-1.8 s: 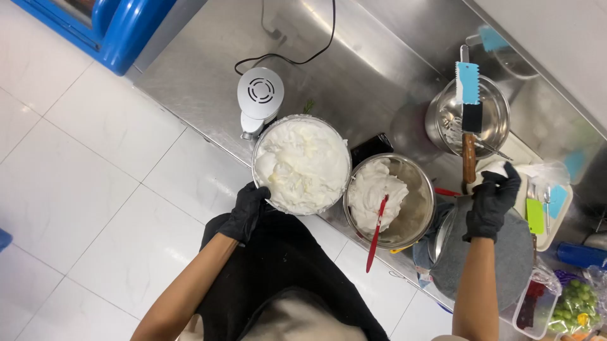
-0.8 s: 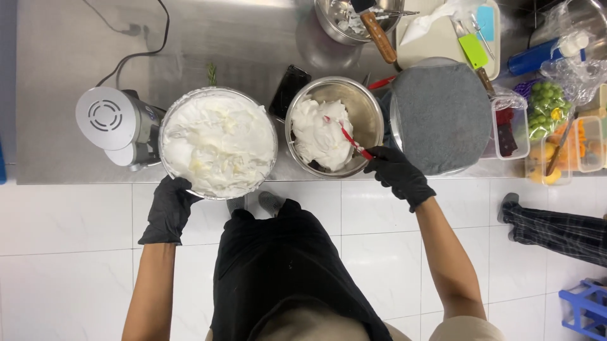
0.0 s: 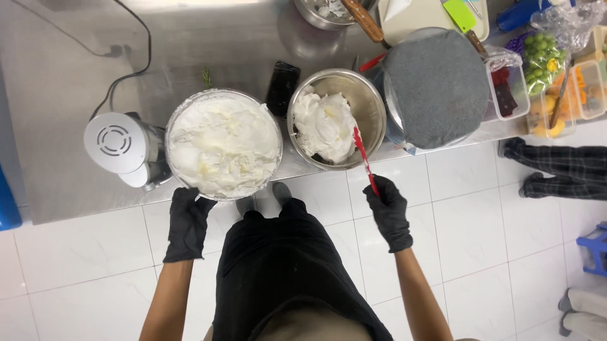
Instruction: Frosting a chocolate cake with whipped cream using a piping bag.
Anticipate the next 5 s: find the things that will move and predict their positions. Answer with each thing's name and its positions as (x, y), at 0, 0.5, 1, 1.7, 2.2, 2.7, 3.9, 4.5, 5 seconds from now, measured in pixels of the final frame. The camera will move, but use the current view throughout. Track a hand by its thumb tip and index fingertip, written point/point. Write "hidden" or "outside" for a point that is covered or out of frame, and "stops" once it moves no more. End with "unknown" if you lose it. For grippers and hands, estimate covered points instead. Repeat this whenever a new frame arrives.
red spatula: (363, 156) (337, 186) (376, 200) (374, 206) (396, 192) (313, 158) (331, 173) (339, 197) (341, 197)
silver electric mixer: (123, 148) (123, 148) (123, 148) (123, 148) (123, 148) (123, 148) (112, 112) (88, 126) (88, 126)
rosemary sprig: (207, 79) (207, 79) (207, 79) (207, 79) (207, 79) (207, 79) (207, 79) (209, 77) (198, 48)
left hand: (194, 195)/(192, 192) (323, 200)/(329, 182) (314, 195)/(328, 171) (318, 194)/(326, 180) (319, 193)/(327, 180) (164, 189)/(146, 178) (143, 151)/(140, 145) (224, 93)/(223, 89) (218, 49)/(214, 56)
right hand: (367, 194)/(370, 181) (345, 227)/(356, 206) (396, 258)/(396, 234) (394, 228)/(380, 226) (417, 219)/(402, 215) (343, 187)/(338, 164) (354, 210)/(352, 187) (362, 238)/(360, 217) (357, 235)/(357, 215)

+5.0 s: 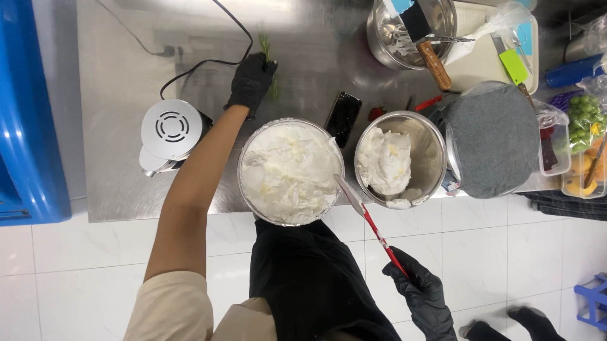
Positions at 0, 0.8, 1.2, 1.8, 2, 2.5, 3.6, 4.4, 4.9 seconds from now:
large steel mixing bowl of whipped cream: (290, 171) (271, 168) (269, 173) (273, 166) (271, 164) (266, 162) (267, 161) (264, 164) (266, 168)
red spatula: (373, 227) (258, 179) (277, 129) (301, 222) (273, 201) (325, 160) (304, 202) (294, 182) (286, 198)
rosemary sprig: (269, 66) (245, 66) stops
left hand: (279, 65)/(272, 69) (232, 196)/(229, 179) (234, 196)/(229, 184) (236, 191)/(231, 181) (235, 190)/(231, 181) (233, 191)/(227, 181) (233, 192)/(227, 180) (231, 196)/(227, 186) (232, 198)/(229, 188)
right hand: (393, 274)/(394, 252) (298, 173)/(269, 165) (309, 127)/(291, 115) (308, 225)/(315, 231) (289, 196)/(302, 207) (360, 212)/(354, 183) (307, 203)/(315, 208) (323, 229)/(314, 195) (324, 229)/(306, 202)

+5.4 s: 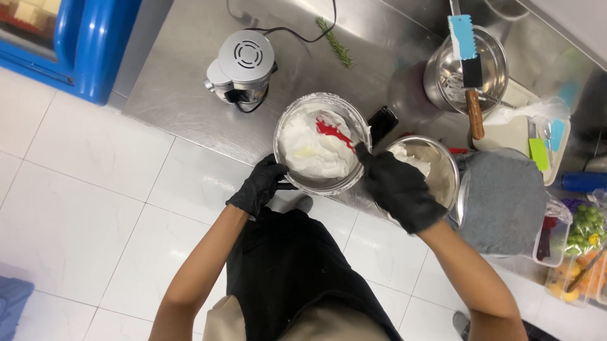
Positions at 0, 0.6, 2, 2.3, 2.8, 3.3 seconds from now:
large steel mixing bowl of whipped cream: (322, 144) (222, 218) (32, 337) (66, 315) outside hidden
red spatula: (343, 138) (206, 233) outside (100, 336) (396, 172) hidden
left hand: (286, 168)/(288, 155) (208, 270)/(205, 257) outside outside outside unknown
right hand: (373, 181)/(361, 147) (279, 240)/(232, 224) outside outside/(171, 338) (400, 194)/(402, 185) (369, 172)/(381, 157)

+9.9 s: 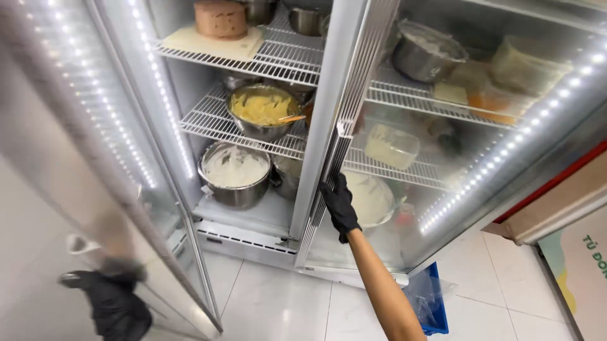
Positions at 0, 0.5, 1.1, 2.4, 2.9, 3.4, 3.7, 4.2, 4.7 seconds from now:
glass fridge door: (90, 161) (70, 176) (41, 197) (41, 197) hidden hidden hidden hidden hidden
chocolate cake on square board: (219, 25) (219, 25) (255, 53) (478, 262) outside outside hidden hidden hidden
right hand: (322, 187)/(334, 173) (314, 158)/(323, 129) (286, 104)/(294, 101) outside outside unknown

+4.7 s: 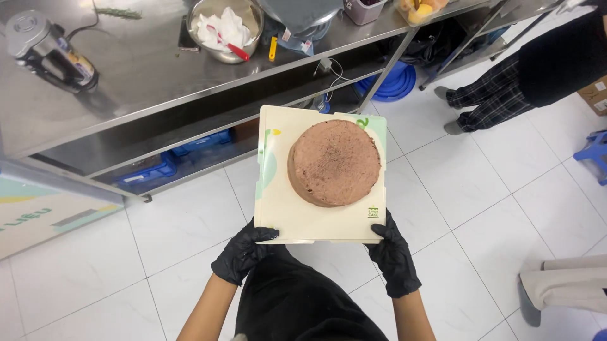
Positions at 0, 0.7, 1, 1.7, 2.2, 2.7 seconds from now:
chocolate cake on square board: (329, 169) outside outside outside outside hidden
left hand: (273, 233)/(276, 211) (330, 8)/(331, 7) outside (312, 30)/(309, 29) (321, 37)/(314, 33) (394, 48)/(394, 38)
right hand: (378, 225)/(375, 208) (406, 58)/(390, 53) (390, 13)/(374, 19) (325, 23)/(326, 11) (366, 44)/(363, 39) (458, 168)/(456, 169)

